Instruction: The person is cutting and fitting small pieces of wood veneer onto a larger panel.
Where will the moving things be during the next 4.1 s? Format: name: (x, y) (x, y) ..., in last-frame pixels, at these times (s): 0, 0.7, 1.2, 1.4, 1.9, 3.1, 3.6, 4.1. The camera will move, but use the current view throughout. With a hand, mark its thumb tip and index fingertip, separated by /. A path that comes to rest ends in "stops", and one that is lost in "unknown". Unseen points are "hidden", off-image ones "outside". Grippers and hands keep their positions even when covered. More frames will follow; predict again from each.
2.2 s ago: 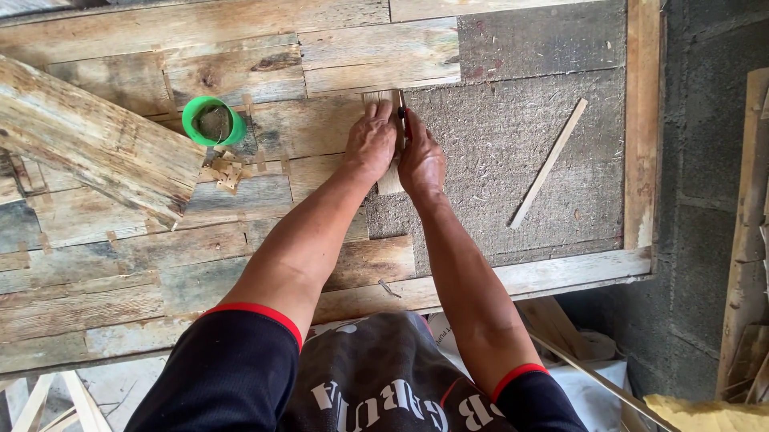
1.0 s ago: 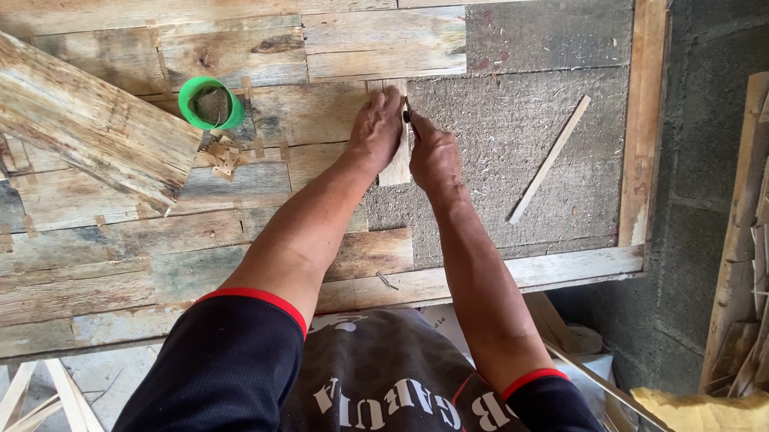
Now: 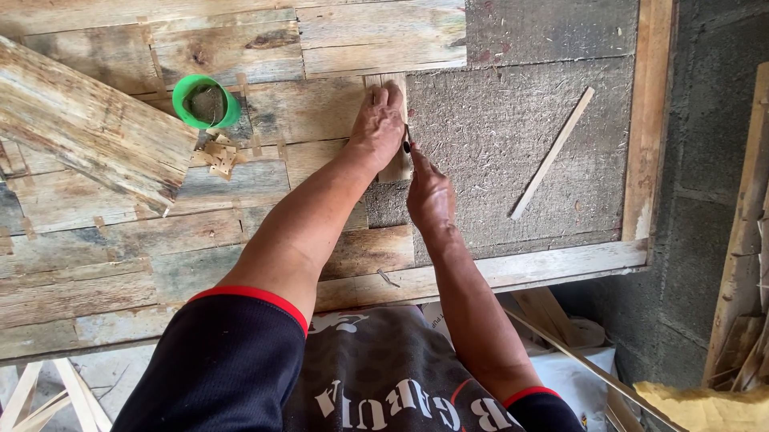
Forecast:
red utility knife: (410, 148) (411, 129) (406, 109) (406, 110) (403, 99) (407, 144) (413, 164) (413, 120)
left hand: (376, 133)/(376, 120) (384, 127)/(390, 111) (385, 137)/(381, 125) (387, 135)/(382, 129) (386, 126)/(390, 113) (381, 129)/(382, 116) (385, 132)/(385, 108) (384, 133)/(380, 124)
right hand: (423, 167)/(415, 144) (419, 137)/(416, 117) (411, 124)/(414, 98) (411, 124)/(414, 99) (416, 117)/(412, 93) (418, 157)/(413, 140) (427, 182)/(418, 159) (425, 132)/(421, 112)

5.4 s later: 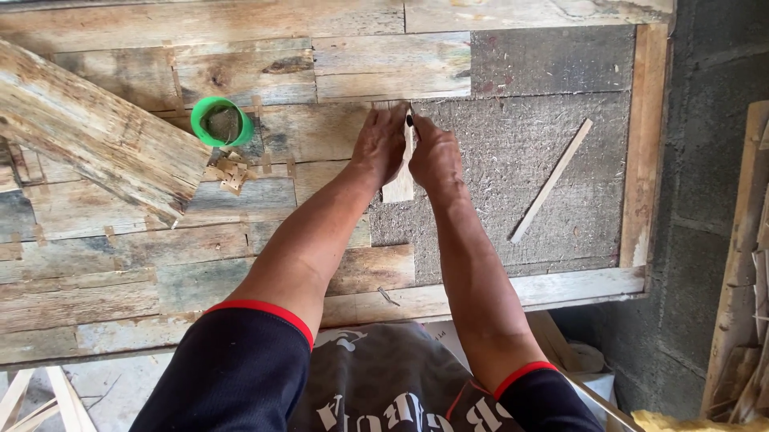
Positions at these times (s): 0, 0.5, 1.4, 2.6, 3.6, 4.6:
red utility knife: (411, 121) (415, 151) (497, 200) (503, 218) (503, 218) (507, 210)
small rectangular veneer strip: (402, 167) (405, 164) (407, 155) (348, 165) (284, 173) (294, 175)
left hand: (397, 125)/(405, 96) (385, 144)/(386, 130) (402, 160)/(404, 116) (367, 197)/(326, 174) (336, 205)/(289, 175) (397, 143)/(402, 112)
right hand: (427, 139)/(413, 120) (428, 167)/(422, 149) (488, 226)/(500, 197) (491, 235)/(501, 212) (406, 131)/(413, 124) (492, 212)/(522, 198)

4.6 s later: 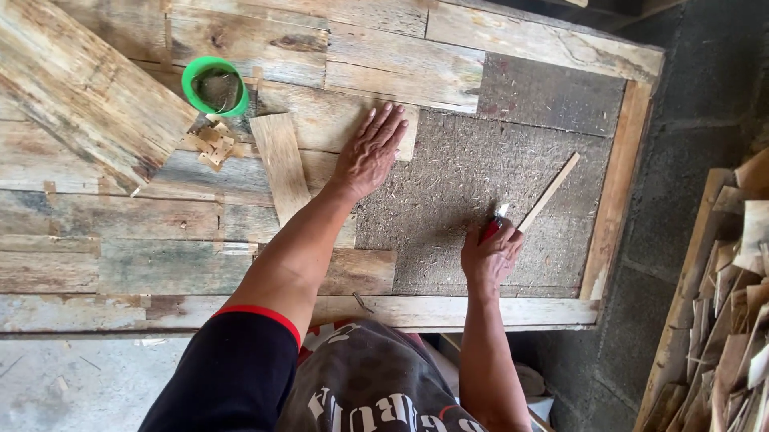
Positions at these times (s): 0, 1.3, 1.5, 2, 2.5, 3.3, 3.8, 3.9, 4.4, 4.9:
red utility knife: (491, 228) (420, 134) (419, 133) (418, 130) (418, 126) (413, 171) (425, 163) (422, 148) (419, 136) (416, 133)
left hand: (396, 146)/(407, 116) (415, 140)/(410, 101) (411, 138)/(411, 105) (412, 140)/(408, 107) (408, 145)/(409, 100) (414, 148)/(409, 111) (410, 145)/(411, 113) (410, 144)/(412, 112) (415, 150)/(411, 109) (406, 139)/(410, 108)
right hand: (476, 228)/(506, 219) (427, 140)/(424, 123) (425, 138)/(424, 121) (422, 142)/(423, 122) (429, 137)/(423, 121) (425, 182)/(419, 165) (430, 163)/(426, 152) (428, 150)/(425, 137) (426, 145)/(426, 126) (425, 147)/(426, 122)

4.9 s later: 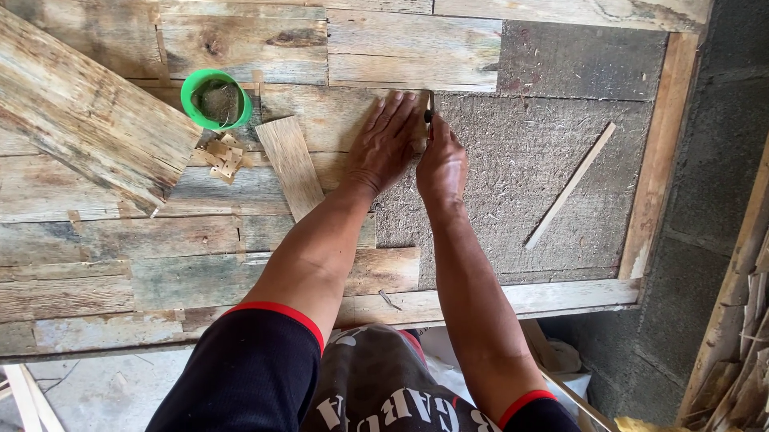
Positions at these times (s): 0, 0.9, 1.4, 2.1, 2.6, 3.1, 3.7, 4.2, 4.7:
red utility knife: (430, 127) (442, 174) (432, 133) (429, 118) (434, 162) (433, 131) (432, 132) (432, 122) (436, 136)
right hand: (441, 141)/(441, 113) (446, 176)/(438, 165) (441, 136)/(439, 120) (441, 128)/(436, 107) (444, 166)/(435, 156) (441, 132)/(439, 112) (438, 138)/(438, 120) (442, 141)/(440, 111) (444, 136)/(436, 122)

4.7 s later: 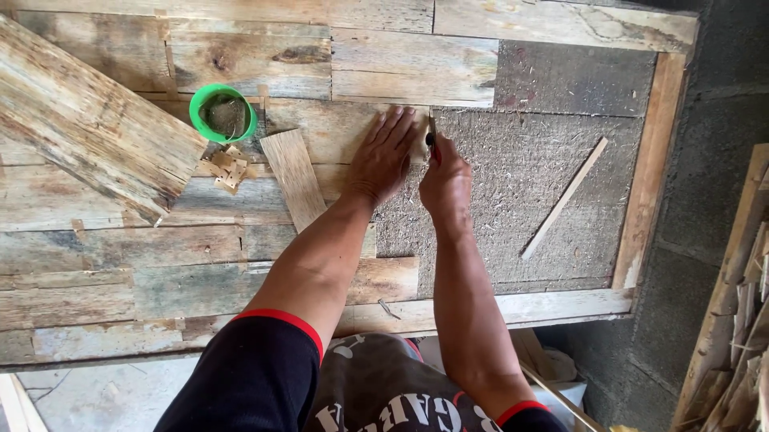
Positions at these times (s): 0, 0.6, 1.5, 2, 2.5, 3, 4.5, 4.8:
red utility knife: (434, 149) (503, 144) (513, 171) stops
right hand: (441, 149)/(434, 135) (480, 144)/(485, 138) (432, 110)/(436, 115) (432, 119)/(437, 119) (427, 113)/(431, 113) (426, 112)/(431, 115) (438, 139)/(434, 137) (436, 152)/(440, 148)

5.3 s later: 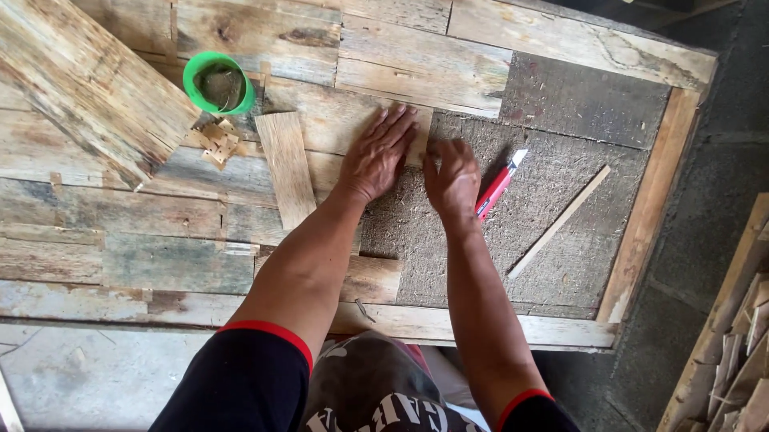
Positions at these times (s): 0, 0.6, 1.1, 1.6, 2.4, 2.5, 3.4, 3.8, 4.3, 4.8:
left hand: (393, 144)/(419, 121) (406, 146)/(417, 112) (407, 144)/(418, 112) (421, 149)/(396, 93) (424, 150)/(394, 90) (424, 150)/(394, 90) (424, 150)/(394, 89) (417, 141)/(396, 88) (408, 127)/(394, 81) (401, 112)/(388, 74)
right hand: (426, 155)/(431, 160) (406, 74)/(411, 73) (441, 111)/(435, 108) (468, 130)/(498, 98) (484, 120)/(519, 98) (489, 117)/(521, 97) (489, 112)/(520, 95) (437, 174)/(450, 144) (447, 166)/(445, 133) (449, 142)/(447, 124)

